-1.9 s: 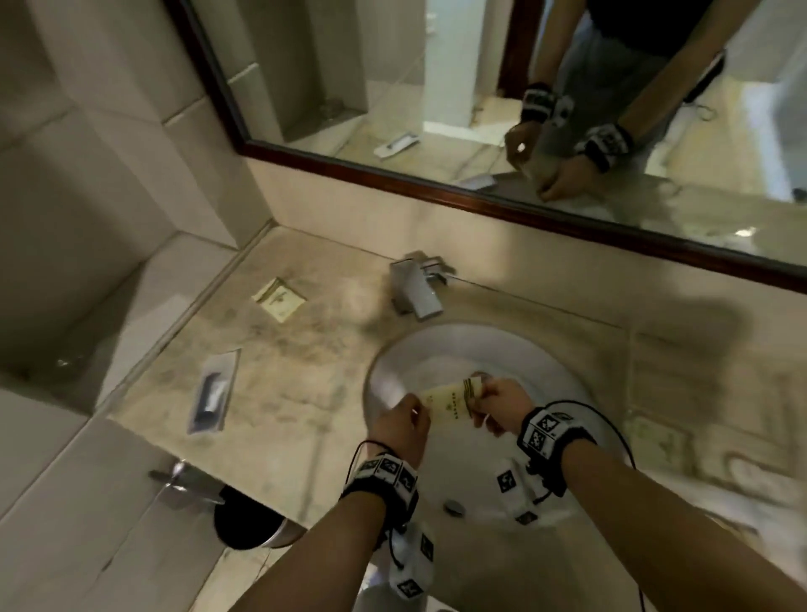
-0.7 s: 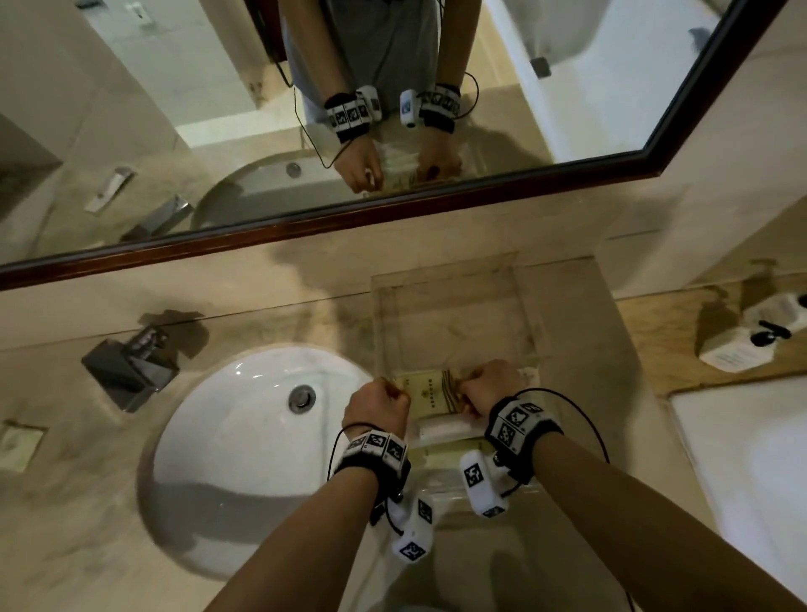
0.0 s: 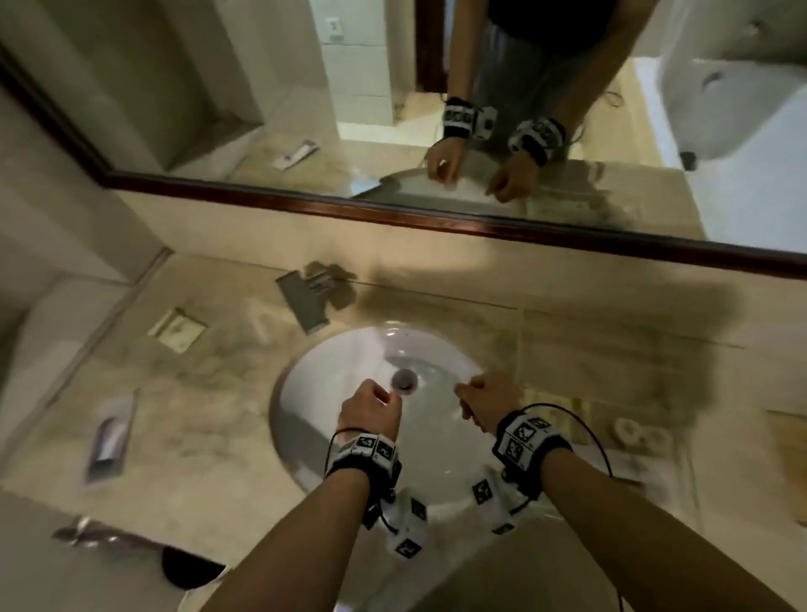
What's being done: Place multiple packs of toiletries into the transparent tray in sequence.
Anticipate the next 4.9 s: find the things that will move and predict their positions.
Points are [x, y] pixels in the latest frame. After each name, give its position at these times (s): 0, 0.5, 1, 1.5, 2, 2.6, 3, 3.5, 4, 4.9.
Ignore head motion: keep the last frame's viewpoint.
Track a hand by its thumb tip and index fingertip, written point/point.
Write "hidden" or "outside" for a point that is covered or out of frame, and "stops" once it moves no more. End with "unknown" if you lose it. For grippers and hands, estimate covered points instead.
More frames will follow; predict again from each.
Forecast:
yellow striped toiletry packet: [178, 329] [178, 329] [178, 329] [191, 335] [211, 376] [376, 453] [552, 460] [627, 440] [637, 437] [638, 433]
left hand: [394, 391]/[388, 400] [159, 430]/[160, 435] [149, 347]/[155, 351] [172, 335]/[169, 347] [193, 378]/[185, 378] [355, 446]/[348, 454] [542, 462]/[528, 463] [606, 438]/[597, 443] [621, 425]/[609, 423] [293, 436]/[286, 451]
right hand: [457, 386]/[464, 412] [254, 408]/[254, 409] [205, 334]/[212, 327] [197, 341]/[199, 345] [201, 380]/[217, 384] [382, 440]/[384, 445] [572, 471]/[577, 469] [648, 449]/[656, 469] [681, 450]/[696, 463] [348, 422]/[351, 436]

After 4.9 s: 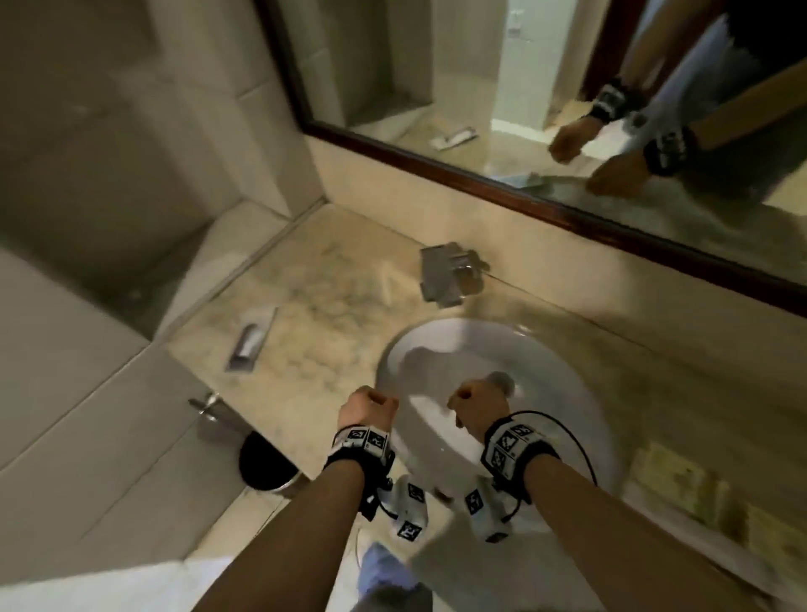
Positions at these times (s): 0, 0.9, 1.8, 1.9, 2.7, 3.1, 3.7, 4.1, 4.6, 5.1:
razor in translucent wrapper: [251, 339] [255, 338] [330, 366] [353, 373] [636, 545] [721, 588] [698, 561] [703, 564] [698, 562] [721, 572]
long white toiletry pack: [700, 533] [700, 533] [700, 533] [700, 533] [700, 533] [700, 533] [683, 527] [688, 532] [689, 532] [705, 538]
left hand: [398, 395]/[389, 406] [249, 355]/[224, 351] [306, 382]/[300, 380] [326, 391]/[324, 385] [607, 533]/[606, 527] [676, 559]/[669, 539] [671, 537]/[646, 499] [666, 542]/[669, 510] [678, 543]/[672, 521] [709, 558]/[702, 528]
right hand: [453, 401]/[453, 415] [273, 319]/[276, 317] [351, 357]/[345, 350] [376, 368]/[368, 360] [690, 576]/[696, 588] outside [745, 598]/outside [745, 594]/outside [717, 559]/[721, 567] [745, 559]/[747, 576]

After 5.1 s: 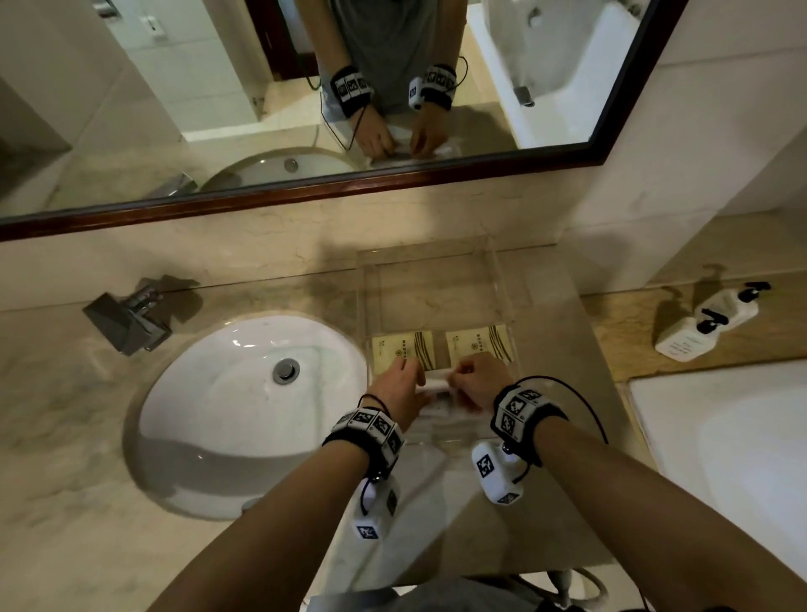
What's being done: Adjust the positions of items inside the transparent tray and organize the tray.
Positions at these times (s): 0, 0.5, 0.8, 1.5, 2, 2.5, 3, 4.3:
razor in translucent wrapper: [436, 399] [443, 384] [433, 391] stops
transparent tray: [443, 382] [443, 382] [443, 382] [443, 382] [443, 382] [443, 382] [445, 385] [439, 355]
left hand: [432, 394]/[421, 377] [445, 404]/[432, 385] [436, 367]/[431, 354] [442, 384]/[424, 343] [396, 400]/[404, 387] [363, 384]/[365, 377] [369, 388]/[368, 399] [364, 357]/[362, 369]
right hand: [447, 378]/[451, 388] [463, 371]/[460, 380] [461, 341]/[464, 347] [456, 377]/[460, 336] [503, 366]/[497, 363] [512, 365]/[521, 371] [517, 373]/[519, 379] [491, 332]/[506, 353]

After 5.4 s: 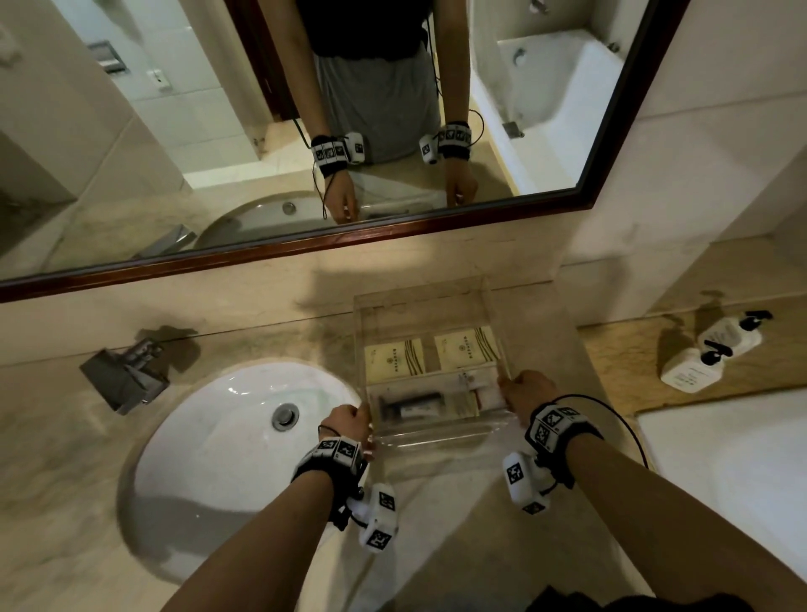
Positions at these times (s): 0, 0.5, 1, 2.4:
transparent tray: [436, 386] [437, 380] [432, 352] [428, 338]
left hand: [367, 399]/[372, 427] [361, 412]/[376, 433] [359, 403]/[375, 404] [363, 390]/[372, 394]
right hand: [497, 375]/[511, 400] [500, 386]/[507, 402] [514, 369]/[512, 373] [510, 361]/[510, 365]

